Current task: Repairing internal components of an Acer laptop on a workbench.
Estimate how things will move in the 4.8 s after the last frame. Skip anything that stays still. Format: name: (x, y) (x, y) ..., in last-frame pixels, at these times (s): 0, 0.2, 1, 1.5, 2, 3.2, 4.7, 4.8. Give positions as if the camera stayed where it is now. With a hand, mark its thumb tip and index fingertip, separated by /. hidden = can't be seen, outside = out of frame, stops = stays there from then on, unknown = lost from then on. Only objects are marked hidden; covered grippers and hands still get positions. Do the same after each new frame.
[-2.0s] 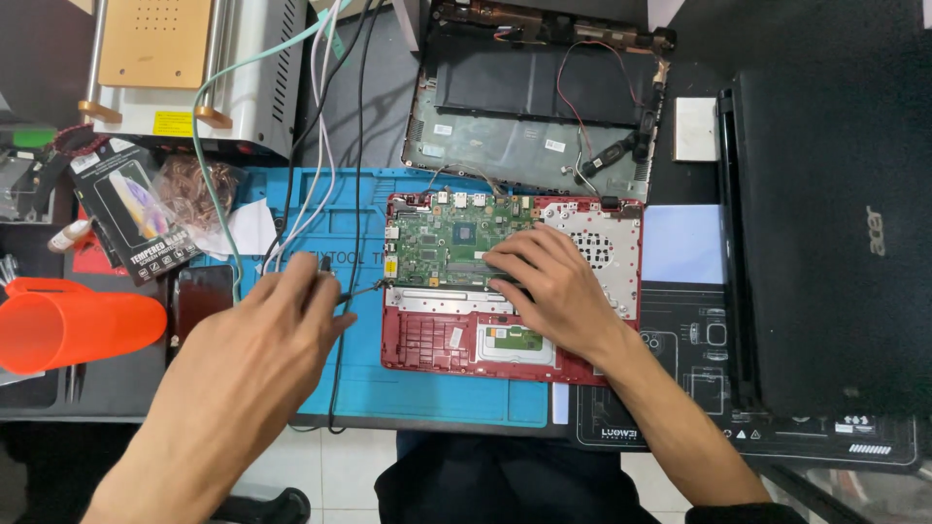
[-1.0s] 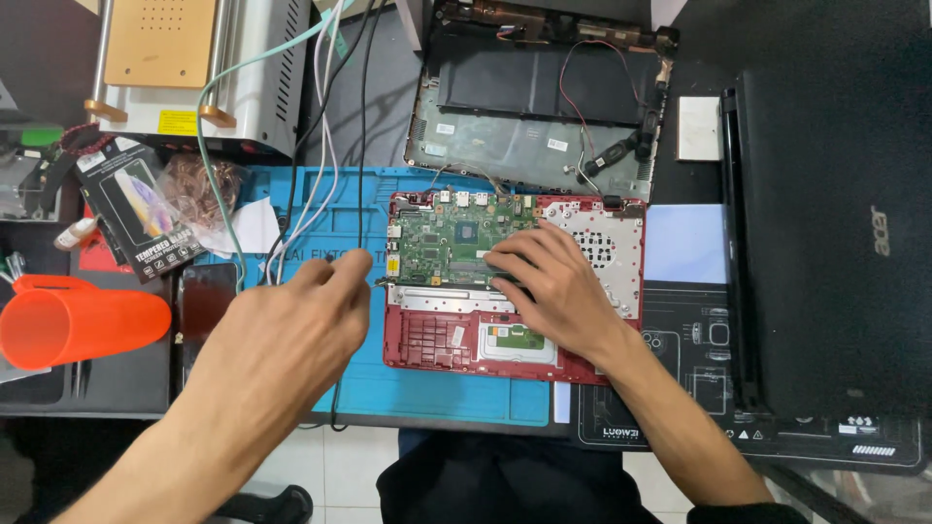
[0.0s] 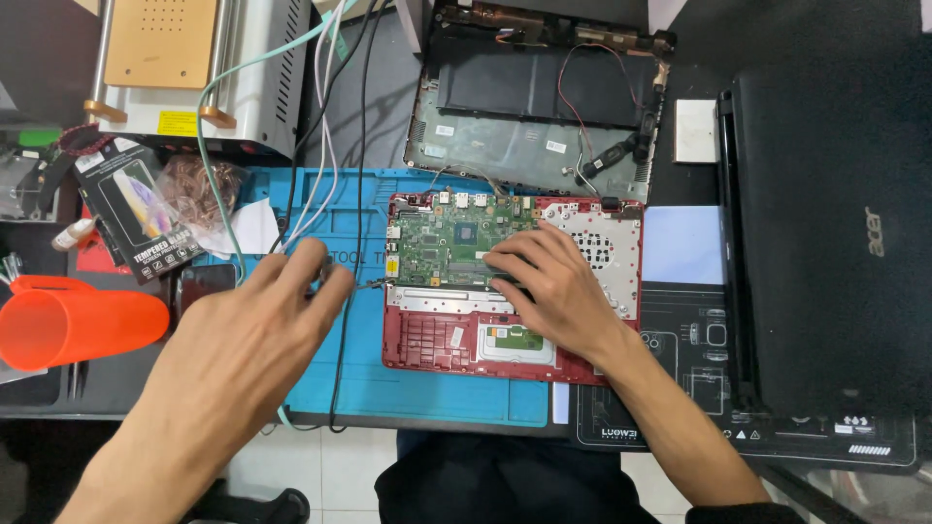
black-handled precision screwdriver: (355, 290) (358, 290) (366, 317) (378, 322) (381, 320) (407, 321) (370, 317) (370, 317)
left hand: (282, 330)/(321, 279) (285, 336)/(327, 276) (325, 339)/(314, 316) (342, 341)/(333, 320) (337, 340)/(336, 319) (328, 354)/(364, 315) (338, 338)/(317, 326) (339, 338)/(318, 328)
right hand: (499, 286)/(490, 261) (499, 285)/(490, 262) (483, 301)/(479, 282) (482, 314)/(480, 304) (484, 308)/(476, 297) (478, 325)/(478, 308) (500, 287)/(499, 281) (498, 289)/(497, 281)

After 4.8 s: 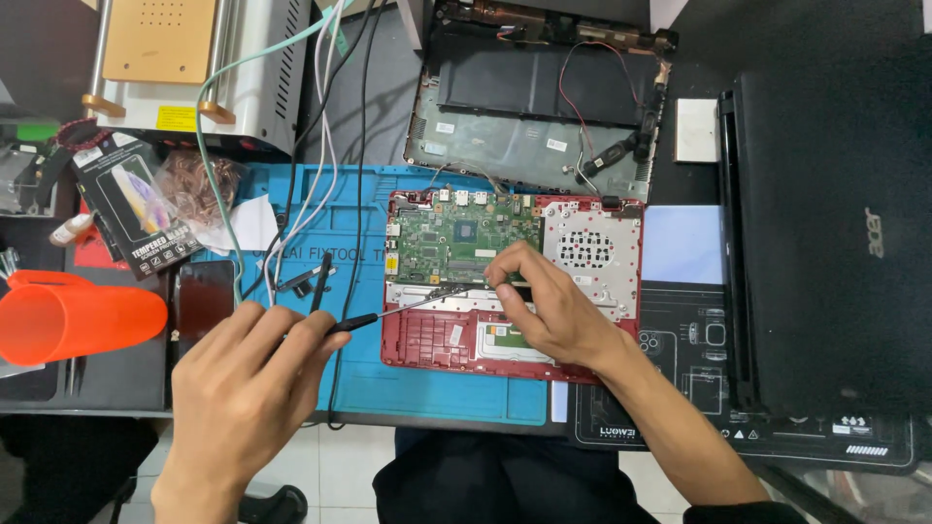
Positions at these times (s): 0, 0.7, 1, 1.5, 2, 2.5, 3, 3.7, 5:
black-handled precision screwdriver: (376, 316) (383, 321) (393, 321) (339, 303) (347, 298) (351, 293) (369, 287) (367, 290) hidden
left hand: (344, 337)/(324, 327) (348, 340)/(331, 326) (354, 346)/(351, 317) (312, 334)/(293, 329) (328, 321)/(302, 326) (328, 324)/(316, 297) (333, 328)/(341, 295) (346, 313)/(322, 306) (343, 317)/(341, 301)
right hand: (502, 289)/(501, 281) (493, 298)/(495, 284) (488, 301)/(489, 289) (490, 295)/(485, 266) stops

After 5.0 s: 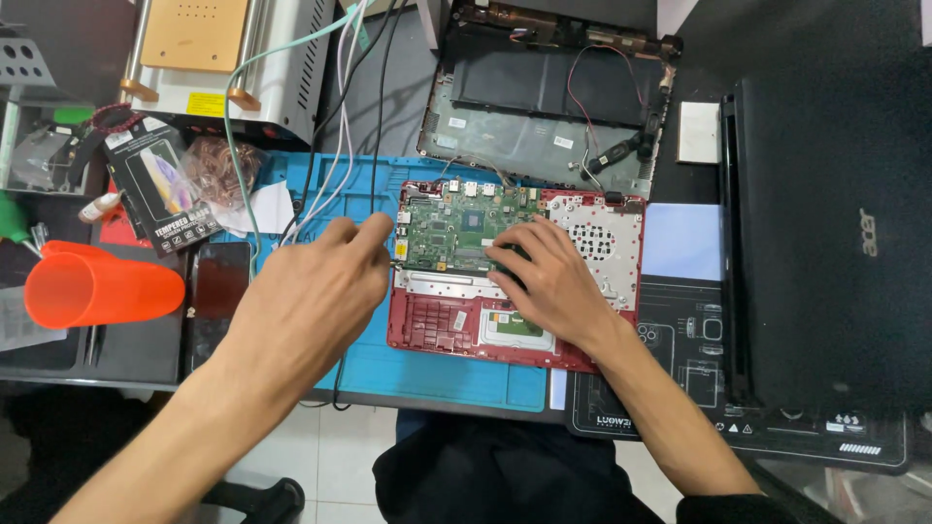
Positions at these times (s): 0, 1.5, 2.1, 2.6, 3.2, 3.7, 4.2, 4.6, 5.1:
red laptop with exposed motherboard: (515, 277) (507, 277) (511, 274) (528, 279) (525, 274) (533, 258) (540, 235) (537, 189) (539, 209)
left hand: (353, 284)/(352, 269) (405, 288)/(385, 265) (409, 295)/(385, 264) (406, 305)/(396, 285) (388, 324)/(382, 294) (390, 310)/(402, 273) (385, 239)/(394, 212) (395, 130)/(382, 106) (398, 194)/(390, 174)
right hand: (494, 278)/(493, 253) (611, 301)/(641, 254) (641, 313)/(674, 265) (654, 322)/(681, 276) (727, 340)/(670, 279) (632, 339)/(635, 298) (551, 339)/(548, 285) (544, 356)/(536, 311) (539, 366)/(537, 305)

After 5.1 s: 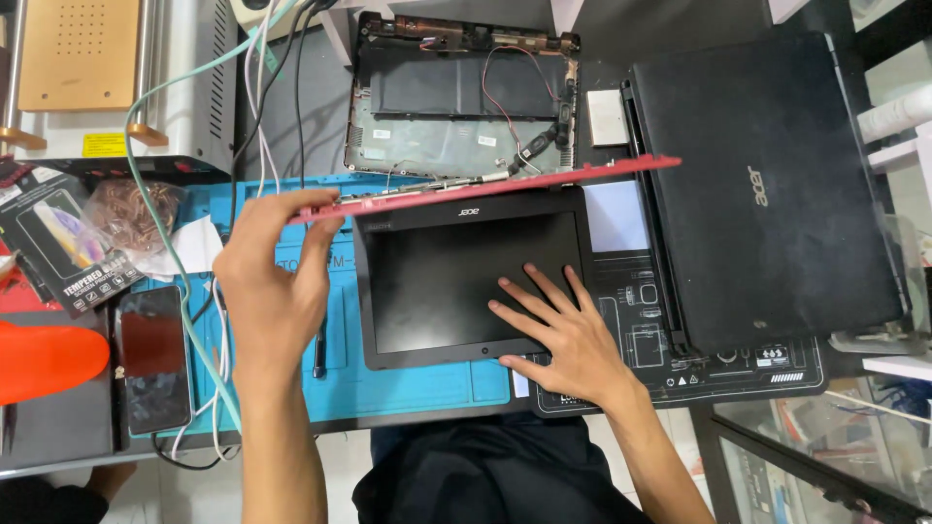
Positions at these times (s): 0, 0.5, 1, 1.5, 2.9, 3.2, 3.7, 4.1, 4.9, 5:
red laptop with exposed motherboard: (478, 211) (482, 248) (486, 281) (483, 283) (482, 279) (479, 296) (476, 291) (480, 298) stops
black speaker module with wire: (537, 146) (537, 146) (537, 146) (537, 146) (537, 146) (537, 146) (540, 123) (540, 130) hidden (632, 173)
black speaker module with wire: hidden hidden hidden hidden (483, 39) (483, 39) (483, 39) (483, 39) (471, 221) (493, 231)
left hand: (334, 214)/(322, 195) (332, 295)/(335, 267) (366, 373)/(372, 335) (387, 380)/(381, 342) (410, 322)/(376, 282) (394, 324)/(365, 296) (408, 312)/(376, 280) (403, 311)/(374, 282) (530, 230)/(470, 150) (512, 234)/(513, 201)
right hand: (502, 363)/(491, 304) (502, 363)/(496, 305) (639, 278)/(617, 260) (584, 301)/(596, 255) (593, 282)/(601, 265) (592, 296)/(601, 280) (558, 148)/(567, 112) (564, 117)/(578, 105) (687, 268)/(615, 200) (680, 297)/(619, 234)

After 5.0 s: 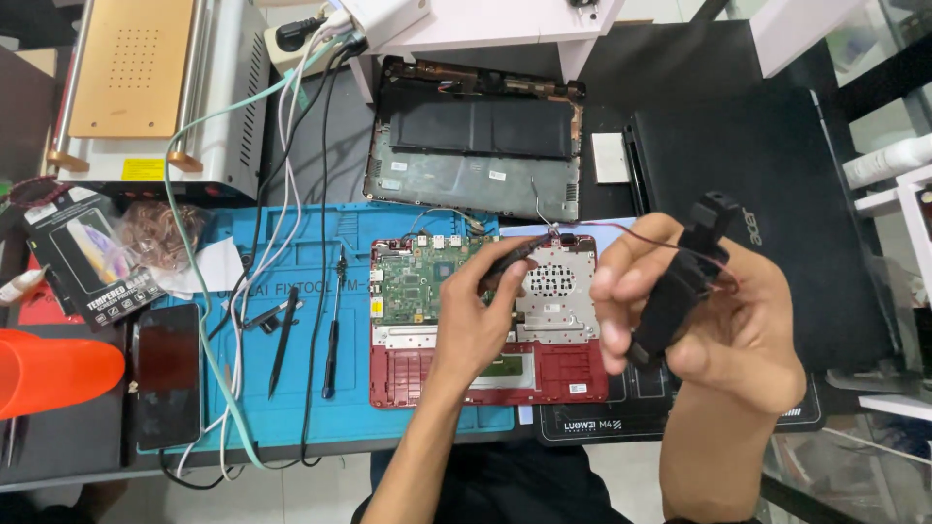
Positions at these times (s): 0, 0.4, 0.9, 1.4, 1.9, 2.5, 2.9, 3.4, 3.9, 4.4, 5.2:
black speaker module with wire: (680, 284) (597, 294) (598, 313) (595, 326) (585, 333) (581, 334) (580, 333) (580, 331) (584, 340) (584, 352) (568, 342)
black speaker module with wire: (507, 262) (413, 326) (360, 384) (364, 380) (363, 381) (361, 372) (369, 369) (370, 367) (373, 364) (375, 355) (372, 356)
left hand: (526, 267)/(528, 236) (397, 337)/(419, 313) (365, 387)/(350, 373) (374, 372)/(360, 370) (375, 368)/(361, 362) (374, 362)/(359, 364) (366, 370)/(357, 356) (367, 371)/(352, 359) (371, 374)/(365, 354) (380, 374)/(382, 327) (379, 341)/(368, 318)
right hand: (691, 346)/(635, 283) (585, 321)/(589, 293) (591, 339)/(593, 314) (585, 345)/(591, 323) (577, 354)/(586, 329) (574, 355)/(583, 328) (576, 356)/(584, 329) (577, 356)/(588, 328) (583, 357)/(595, 328) (582, 368)/(594, 336) (395, 335)/(393, 323)

